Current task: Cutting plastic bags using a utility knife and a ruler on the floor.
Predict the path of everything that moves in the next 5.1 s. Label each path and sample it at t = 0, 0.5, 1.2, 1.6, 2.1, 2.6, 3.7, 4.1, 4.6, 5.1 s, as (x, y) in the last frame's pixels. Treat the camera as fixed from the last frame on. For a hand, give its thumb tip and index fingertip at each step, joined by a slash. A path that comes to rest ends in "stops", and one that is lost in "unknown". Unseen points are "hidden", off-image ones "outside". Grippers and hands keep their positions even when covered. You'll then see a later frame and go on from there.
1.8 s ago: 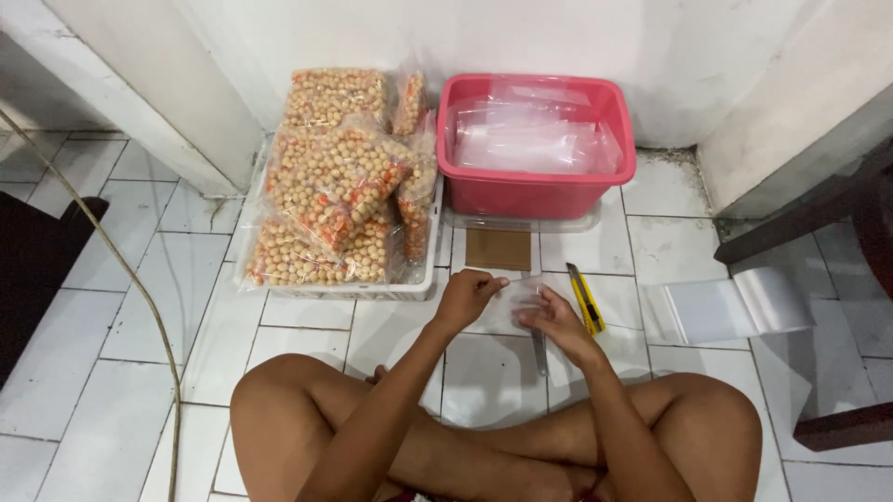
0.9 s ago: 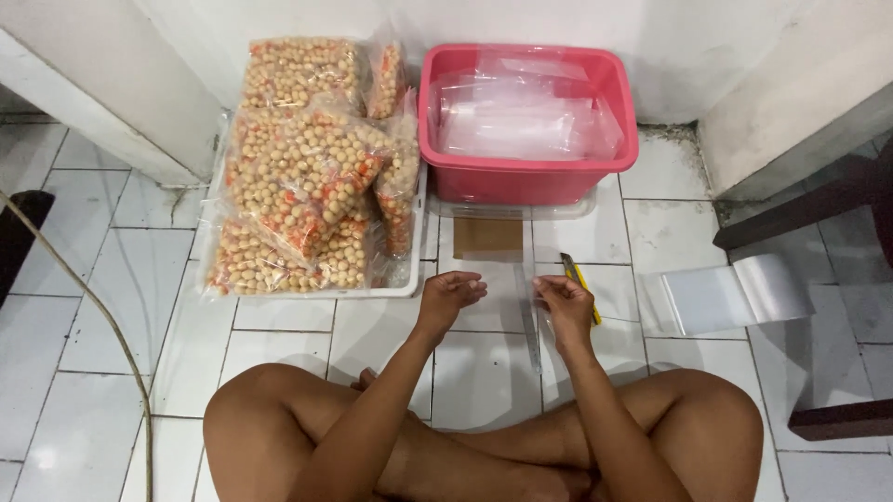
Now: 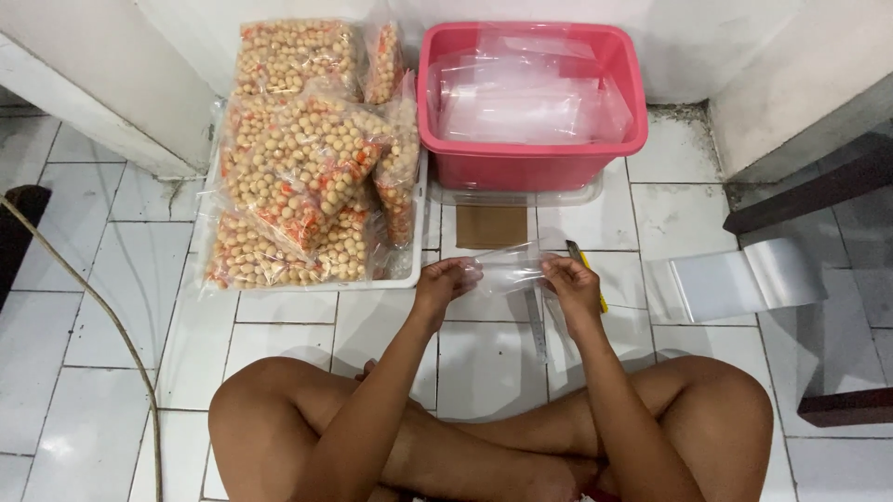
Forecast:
clear plastic bag: (508, 271) (510, 277) (506, 282) (506, 273) (500, 275) (507, 273) (531, 255) (525, 251) (525, 260) (509, 258)
left hand: (466, 268)/(476, 262) (472, 278)/(473, 271) (489, 291)/(482, 292) (486, 277)/(495, 255) (487, 264)/(481, 284) (500, 277)/(495, 276) (502, 272)/(500, 264) (497, 285)/(495, 272) (503, 293)/(500, 278) (479, 261)/(478, 254)
right hand: (544, 262)/(545, 265) (547, 267)/(541, 268) (535, 277)/(528, 275) (541, 261)/(532, 257) (519, 284)/(527, 258) (518, 281)/(539, 267) (507, 280)/(510, 277) (517, 277)/(520, 274) (572, 254)/(573, 254) (540, 261)/(554, 238)

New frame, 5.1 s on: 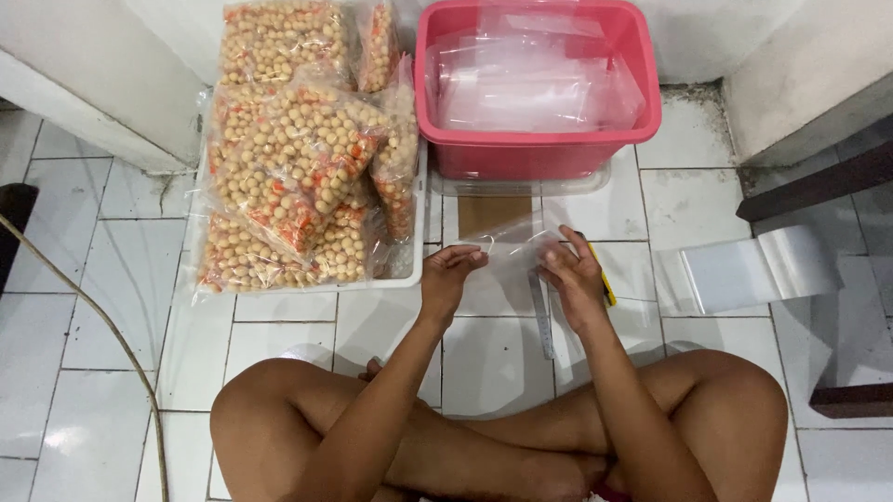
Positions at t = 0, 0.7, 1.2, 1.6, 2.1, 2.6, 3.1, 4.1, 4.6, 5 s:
clear plastic bag: (513, 251) (510, 275) (511, 283) (506, 275) (509, 272) (515, 266) (536, 222) hidden hidden hidden
left hand: (482, 255)/(481, 248) (489, 268)/(496, 264) (480, 259)/(488, 259) (482, 248)/(485, 248) (498, 272)/(493, 256) (490, 269)/(483, 250) (488, 298)/(487, 276) (494, 332)/(495, 272) (493, 313)/(487, 274) (495, 322)/(492, 282)
right hand: (545, 254)/(560, 229) (502, 288)/(522, 253) (543, 268)/(546, 269) (524, 275)/(528, 265) (525, 272)/(534, 250) (537, 269)/(547, 245) (567, 226)/(579, 219) (573, 219)/(578, 188) (535, 312)/(560, 286) (528, 312)/(539, 302)

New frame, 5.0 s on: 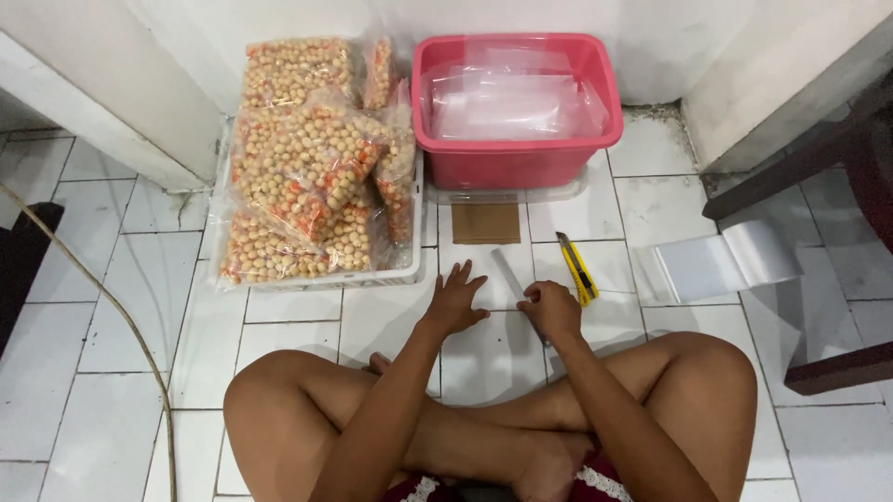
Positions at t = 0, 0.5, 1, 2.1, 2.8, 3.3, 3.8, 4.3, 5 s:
metal ruler: (515, 289) (500, 314) (624, 239) (615, 264) (656, 272) (661, 255) (515, 270) (569, 254) (521, 294)
left hand: (488, 313)/(484, 278) (493, 289)/(482, 255) (516, 298)/(521, 283) (515, 314)/(513, 297) (492, 301)/(485, 285) (478, 289)/(463, 285) (474, 291)/(472, 272) (470, 291)/(463, 263) (471, 291)/(464, 261)
right hand: (519, 305)/(528, 297) (508, 316)/(510, 312) (626, 244)/(617, 240) (624, 278)/(622, 276) (668, 280)/(666, 287) (666, 265)/(668, 269) (530, 274)/(527, 269) (585, 265)/(586, 263) (514, 309)/(520, 275)

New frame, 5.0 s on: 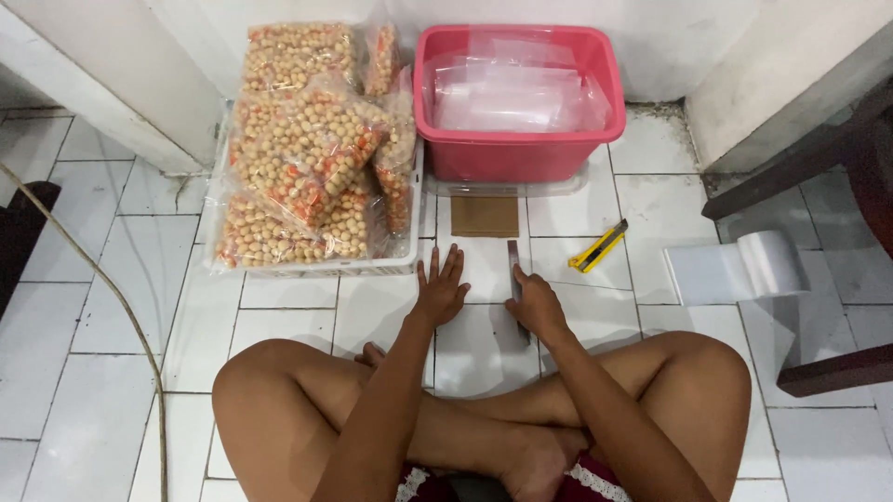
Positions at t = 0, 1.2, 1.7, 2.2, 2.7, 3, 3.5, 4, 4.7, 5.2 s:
yellow utility knife: (599, 247) (599, 247) (599, 247) (594, 248) (598, 240) (573, 233) (530, 257) (528, 257) (539, 301) (529, 257)
left hand: (468, 281)/(462, 252) (467, 282)/(460, 252) (466, 283)/(458, 253) (467, 276)/(454, 252) (515, 290)/(518, 264) (517, 292)/(518, 264) (517, 294)/(518, 265) (518, 303)/(516, 264) stops
right hand: (510, 300)/(517, 267) (513, 291)/(514, 258) (514, 295)/(515, 261) (576, 246)/(594, 229) (581, 248)/(621, 237) (567, 249)/(586, 221) (534, 273)/(534, 245) (531, 272)/(531, 247) (544, 314)/(539, 290) (533, 271)/(529, 248)

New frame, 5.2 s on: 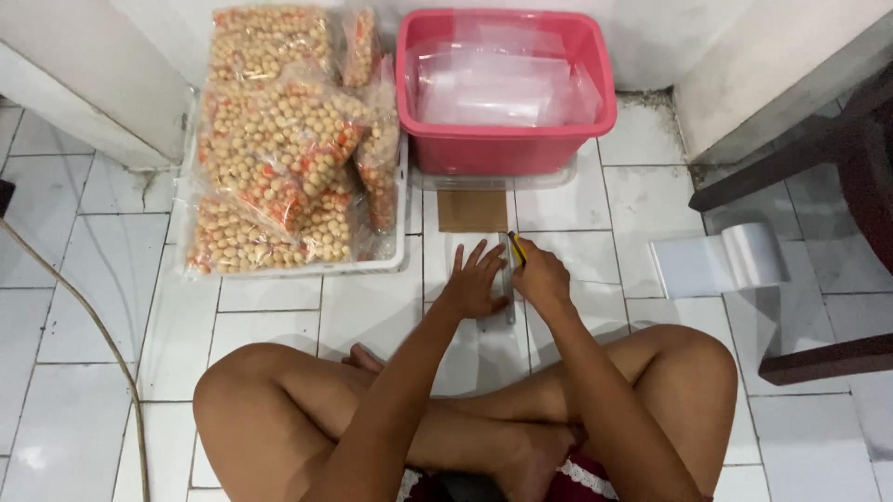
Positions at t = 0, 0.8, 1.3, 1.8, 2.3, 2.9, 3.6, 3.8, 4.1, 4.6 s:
metal ruler: (508, 280) (508, 282) (509, 280) (509, 282) (450, 275) stops
yellow utility knife: (519, 254) (536, 287) (524, 256) (533, 309) (560, 245) stops
clear plastic bag: (466, 266) (466, 266) (466, 266) (466, 266) (466, 266) (460, 265) (490, 257) stops
left hand: (509, 299)/(505, 265) (514, 299)/(505, 268) (513, 306)/(506, 267) (514, 306)/(507, 265) (501, 284)/(485, 250) (443, 245)/(444, 253) (455, 259)/(462, 245) (459, 257)/(467, 251) (468, 256)/(463, 261) (452, 253)/(464, 257)
right hand: (524, 268)/(519, 244) (539, 300)/(531, 275) (529, 271)/(525, 244) (538, 328)/(528, 301) (543, 275)/(542, 254) (542, 273)/(551, 252) (511, 254)/(517, 249) (514, 251)/(525, 251) (517, 254)/(525, 248) (523, 255)/(522, 248)

